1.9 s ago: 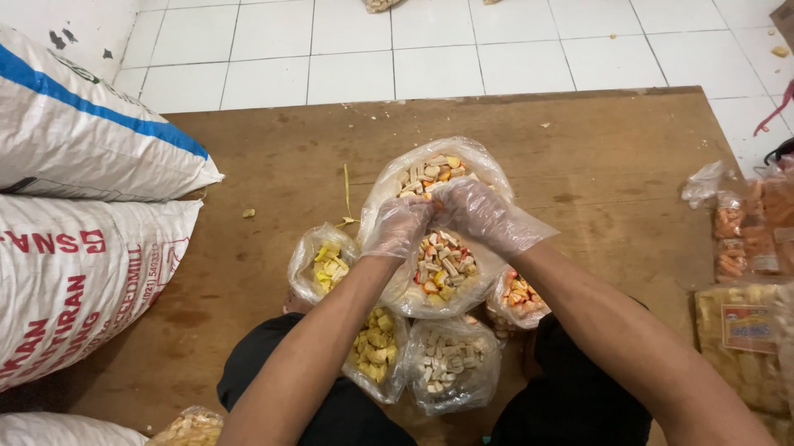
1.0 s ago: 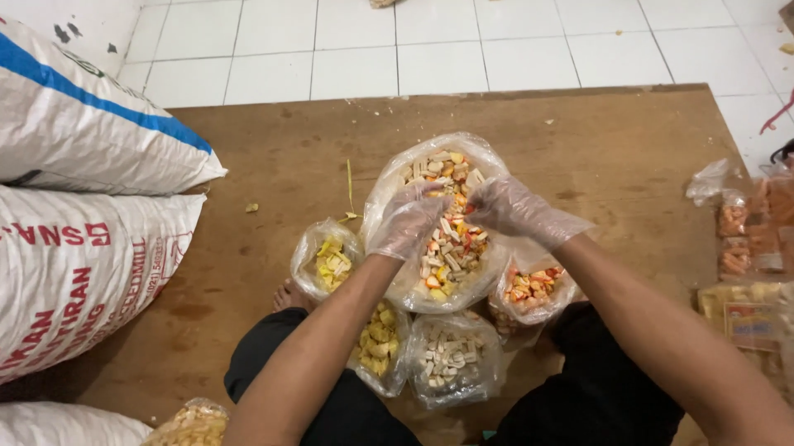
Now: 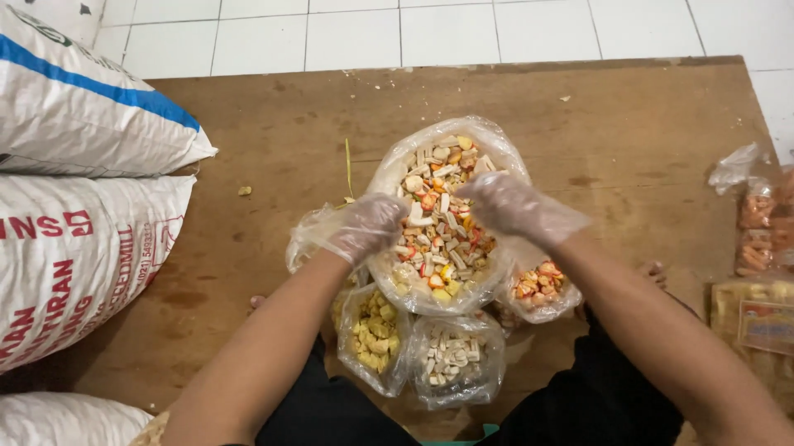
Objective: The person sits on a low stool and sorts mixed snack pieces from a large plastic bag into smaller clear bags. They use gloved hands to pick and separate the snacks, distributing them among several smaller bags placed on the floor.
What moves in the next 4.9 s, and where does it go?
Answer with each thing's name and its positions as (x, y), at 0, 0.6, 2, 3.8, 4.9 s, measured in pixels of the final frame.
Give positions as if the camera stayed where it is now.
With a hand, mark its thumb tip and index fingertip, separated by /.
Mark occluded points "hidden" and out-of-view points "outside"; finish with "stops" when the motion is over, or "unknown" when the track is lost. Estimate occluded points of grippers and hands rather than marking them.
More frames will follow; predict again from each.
left hand: (400, 220)/(395, 227) (398, 216)/(398, 229) (417, 212)/(420, 220) (417, 210)/(413, 208) (430, 237)/(436, 231)
right hand: (485, 206)/(454, 197) (445, 206)/(445, 207) (562, 259)/(565, 261) (551, 272)/(555, 284) (538, 290)/(545, 281)

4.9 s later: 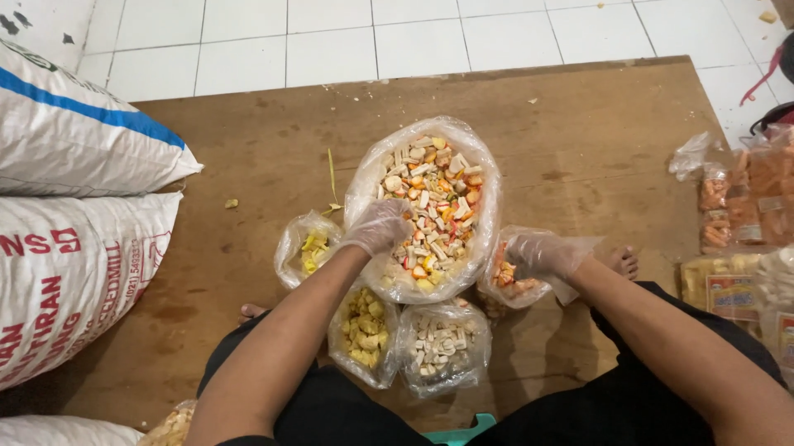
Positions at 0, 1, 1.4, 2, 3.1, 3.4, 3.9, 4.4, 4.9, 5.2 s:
left hand: (410, 232)/(416, 227) (424, 218)/(425, 218) (413, 218)/(423, 211) (414, 221)/(420, 211) (415, 213)/(397, 223) (402, 212)/(389, 225) (430, 230)/(406, 234) (419, 231)/(413, 227) (421, 227)/(417, 223) (422, 232)/(417, 219)
right hand: (516, 278)/(522, 270) (517, 272)/(519, 269) (516, 269)/(519, 272) (521, 263)/(522, 272) (531, 268)/(522, 270) (533, 265)/(531, 266) (524, 266)/(525, 272) stops

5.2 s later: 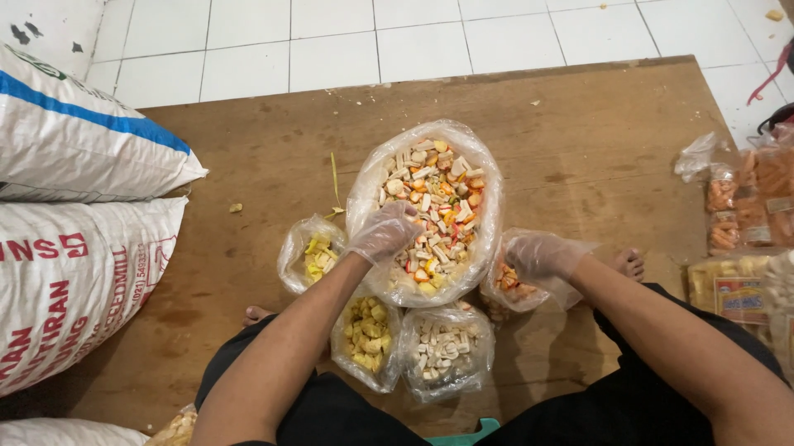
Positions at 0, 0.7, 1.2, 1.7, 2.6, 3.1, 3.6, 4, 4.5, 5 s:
left hand: (426, 234)/(420, 220) (432, 243)/(429, 236) (451, 227)/(443, 226) (466, 229)/(456, 240) (457, 228)/(449, 240) (453, 235)/(450, 244) (453, 224)/(450, 225) (412, 268)/(408, 247) (404, 253)/(407, 256) (423, 243)/(417, 246)
right hand: (524, 270)/(527, 276) (539, 192)/(532, 189) (469, 251)/(450, 203) (487, 218)/(450, 223) (466, 217)/(451, 226) (463, 212)/(462, 220) (459, 238)/(479, 233) (485, 231)/(508, 238) (519, 257)/(530, 260) (502, 211)/(511, 221)

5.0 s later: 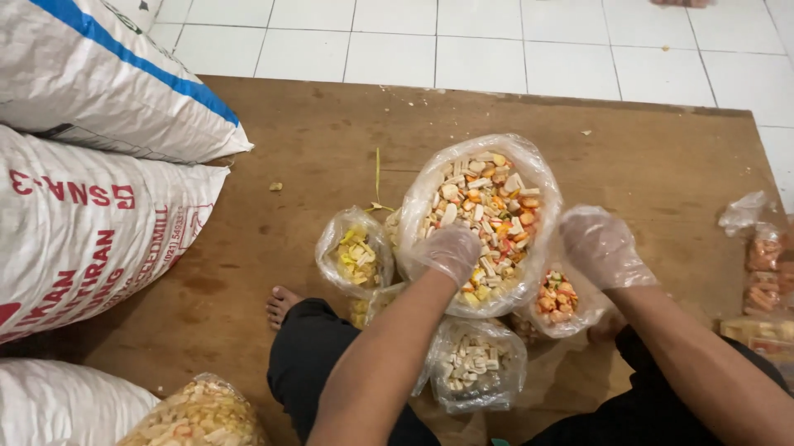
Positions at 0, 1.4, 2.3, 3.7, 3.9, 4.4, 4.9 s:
red-orange snack piece: hidden hidden hidden hidden (516, 241) (497, 229) (505, 224)
left hand: (472, 250)/(462, 253) (465, 250)/(460, 259) (457, 255)/(456, 259) (455, 257)/(455, 257) (454, 262)/(450, 254) (499, 253)/(482, 238) (495, 244)/(492, 237)
right hand: (558, 232)/(565, 243) (492, 246)/(497, 249) (500, 257)/(479, 239) (503, 230)/(504, 227) (505, 232)/(509, 235) stops

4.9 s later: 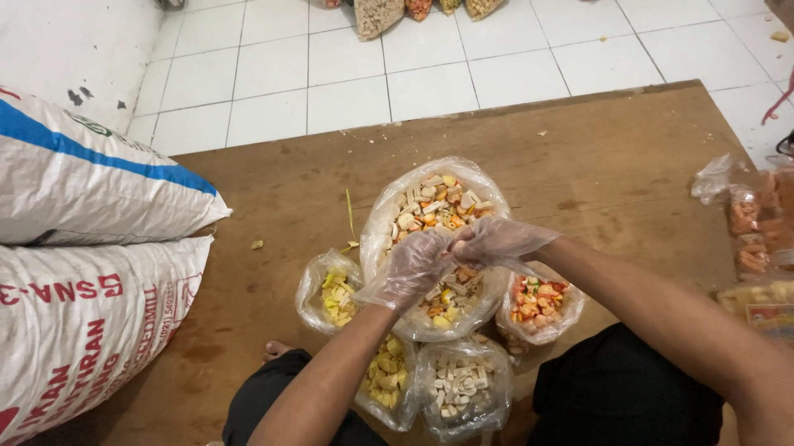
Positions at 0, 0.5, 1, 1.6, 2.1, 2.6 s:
left hand: (453, 263)/(449, 258) (447, 265)/(445, 255) (440, 270)/(440, 265) (412, 281)/(410, 267) (436, 302)/(430, 253) (432, 279)/(438, 274)
right hand: (453, 252)/(454, 255) (453, 251)/(458, 253) (455, 254)/(464, 267) (520, 281)/(523, 296) (554, 289)/(549, 291) (515, 214)/(492, 214)

